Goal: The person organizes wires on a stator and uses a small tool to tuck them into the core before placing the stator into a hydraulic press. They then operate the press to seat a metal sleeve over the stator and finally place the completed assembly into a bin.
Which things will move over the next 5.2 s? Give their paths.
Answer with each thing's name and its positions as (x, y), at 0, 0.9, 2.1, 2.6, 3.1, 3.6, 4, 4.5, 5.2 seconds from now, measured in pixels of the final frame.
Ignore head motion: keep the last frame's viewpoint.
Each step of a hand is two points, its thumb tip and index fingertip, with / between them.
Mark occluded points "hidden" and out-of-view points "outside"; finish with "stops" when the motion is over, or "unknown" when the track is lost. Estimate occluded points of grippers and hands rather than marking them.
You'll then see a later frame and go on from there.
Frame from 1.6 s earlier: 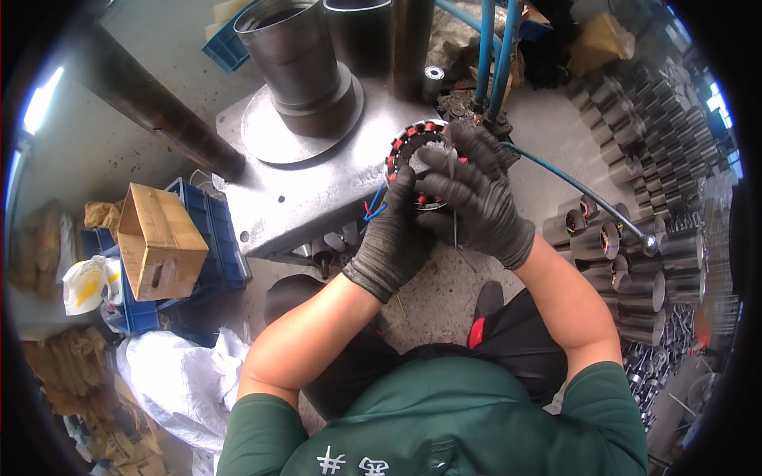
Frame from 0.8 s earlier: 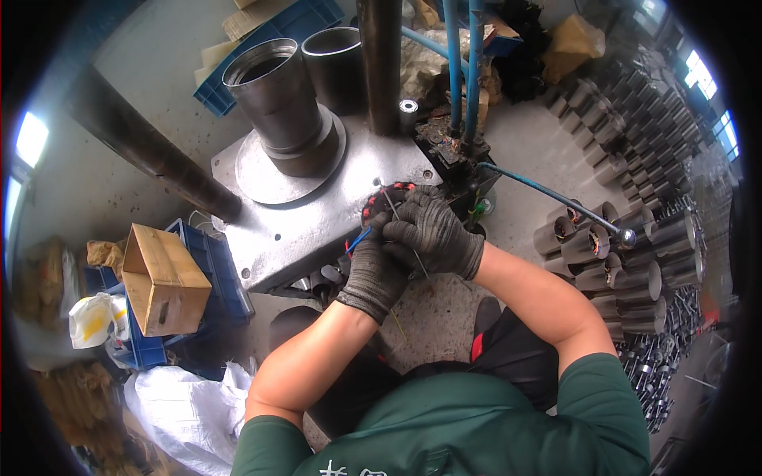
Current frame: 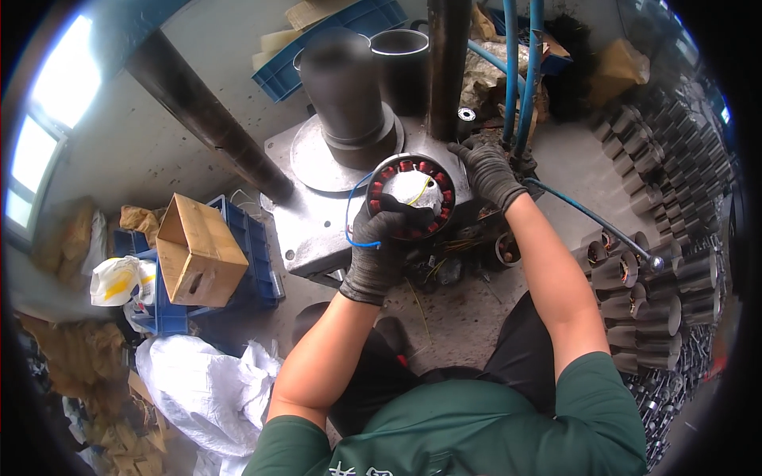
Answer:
wound stator with colored wires: (411, 196) (478, 199) (489, 241) (486, 245) (481, 248) (475, 222) (484, 216) (468, 241) (444, 274)
left hand: (396, 218)/(407, 208) (471, 234)/(470, 207) (477, 241)/(491, 222) (480, 232)/(470, 201) (476, 240)/(472, 210) (459, 207)/(451, 188) (456, 213)/(470, 199) (455, 226)/(456, 184) (463, 249)/(463, 248)
right hand: (469, 160)/(452, 148) (491, 219)/(467, 181) (515, 213)/(473, 209) (506, 239)/(470, 227) (498, 236)/(465, 231) (500, 219)/(467, 207) (504, 209)/(473, 201) (477, 237)/(461, 225) (488, 251)/(466, 267)

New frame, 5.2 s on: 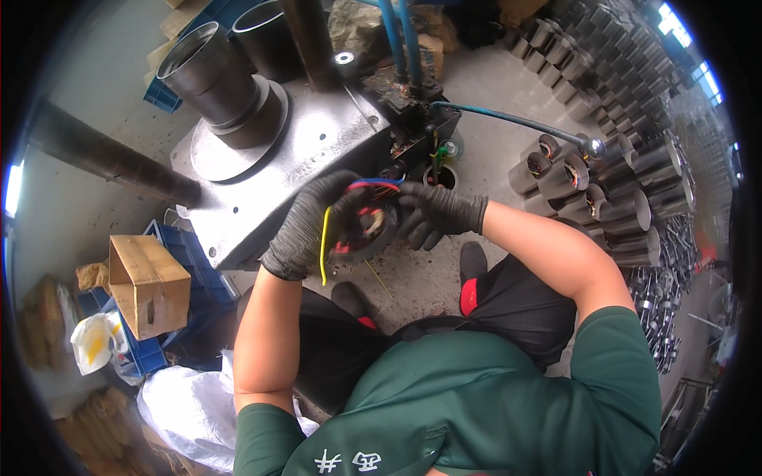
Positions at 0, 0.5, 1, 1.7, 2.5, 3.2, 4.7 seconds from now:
wound stator with colored wires: (363, 224) (368, 237) (349, 247) (345, 257) (370, 254) (370, 265) hidden
black-handled scissors: hidden hidden hidden (504, 345) (530, 184) (424, 227) (414, 248)
left hand: (364, 190)/(369, 191) (336, 217)/(350, 212) (328, 215)/(328, 198) (327, 227)/(331, 220) (345, 213)/(352, 215) (386, 225)/(388, 227) (387, 233)/(384, 231)
right hand: (406, 187)/(393, 211) (469, 208)/(472, 202) (573, 187)/(565, 183) (485, 366)/(485, 357) (522, 198)/(519, 194) (421, 252)/(420, 239) (409, 275)/(413, 265)

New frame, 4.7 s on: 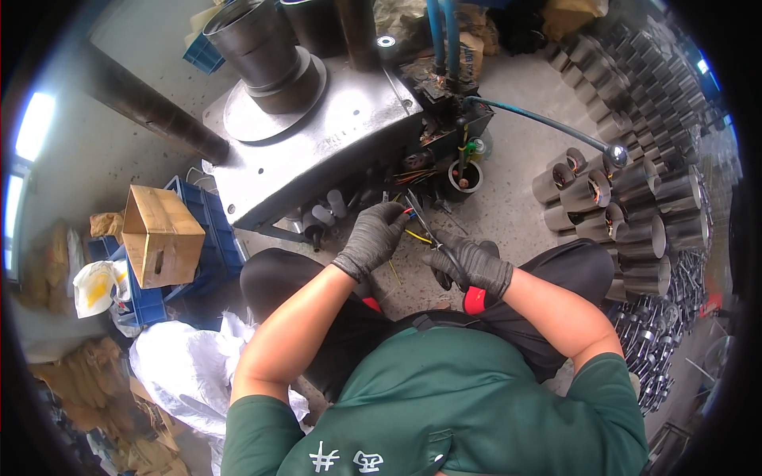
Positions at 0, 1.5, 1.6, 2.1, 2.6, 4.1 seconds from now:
black-handled scissors: (431, 234) (460, 194) (463, 197) (458, 195) (459, 201) (585, 160)
left hand: (407, 215)/(404, 213) (354, 29)/(354, 34) (364, 38)/(365, 45) (269, 151)/(263, 141) (353, 389)/(353, 390) (353, 326)/(351, 317)
right hand: (423, 259)/(428, 251) (443, 217)/(446, 196) (445, 218)/(447, 198) (446, 221)/(443, 210) (456, 211)/(458, 212) (573, 154)/(574, 161)

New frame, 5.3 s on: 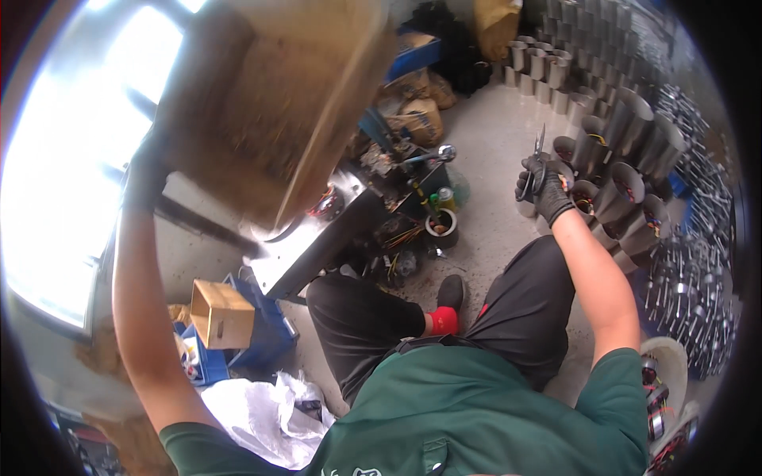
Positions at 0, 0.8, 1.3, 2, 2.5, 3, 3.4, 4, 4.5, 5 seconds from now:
black-handled scissors: (537, 161) hidden (681, 286) (681, 412) (648, 462) hidden (585, 216) (558, 236) (547, 269) (541, 280)
shallow cardboard box of wire clippings: (274, 107) (614, 179) (544, 267) (523, 278) stops
wound stator with colored wires: hidden hidden hidden (639, 453) (632, 462) (683, 365) (539, 237) (532, 241) (557, 235) (530, 247)
left hand: (171, 134)/(175, 126) (552, 209)/(551, 207) (484, 270)/(486, 257) (471, 261)/(471, 252) (473, 292)/(475, 280) (553, 247)/(558, 245) (529, 217)/(541, 218) (518, 208)/(527, 205) (510, 206)/(516, 192) (530, 233)/(532, 193)

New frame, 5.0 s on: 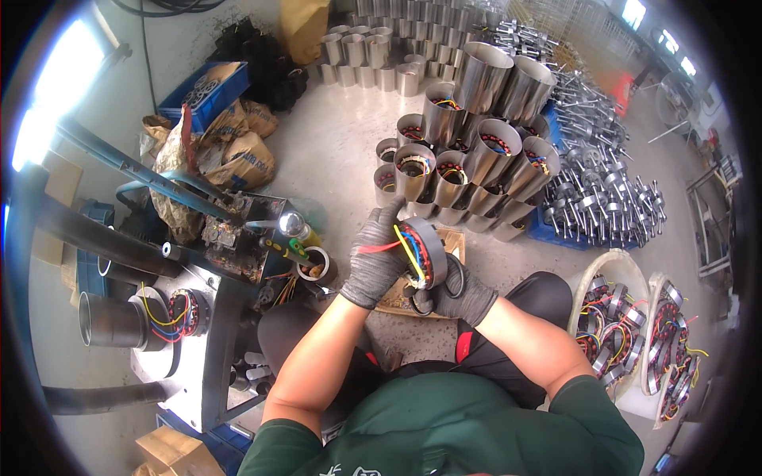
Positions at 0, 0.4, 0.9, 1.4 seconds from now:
black-handled scissors: (450, 281) (438, 277) (382, 235) (386, 212)
wound stator with colored wires: (420, 252) (413, 244) (364, 294) (365, 284)
left hand: (414, 241)/(400, 198) (369, 214)/(385, 219) (383, 257)/(391, 248) (380, 274)/(388, 269)
right hand: (424, 254)/(412, 266) (421, 245)/(410, 256) (369, 269)/(387, 243) (391, 234)/(392, 217)

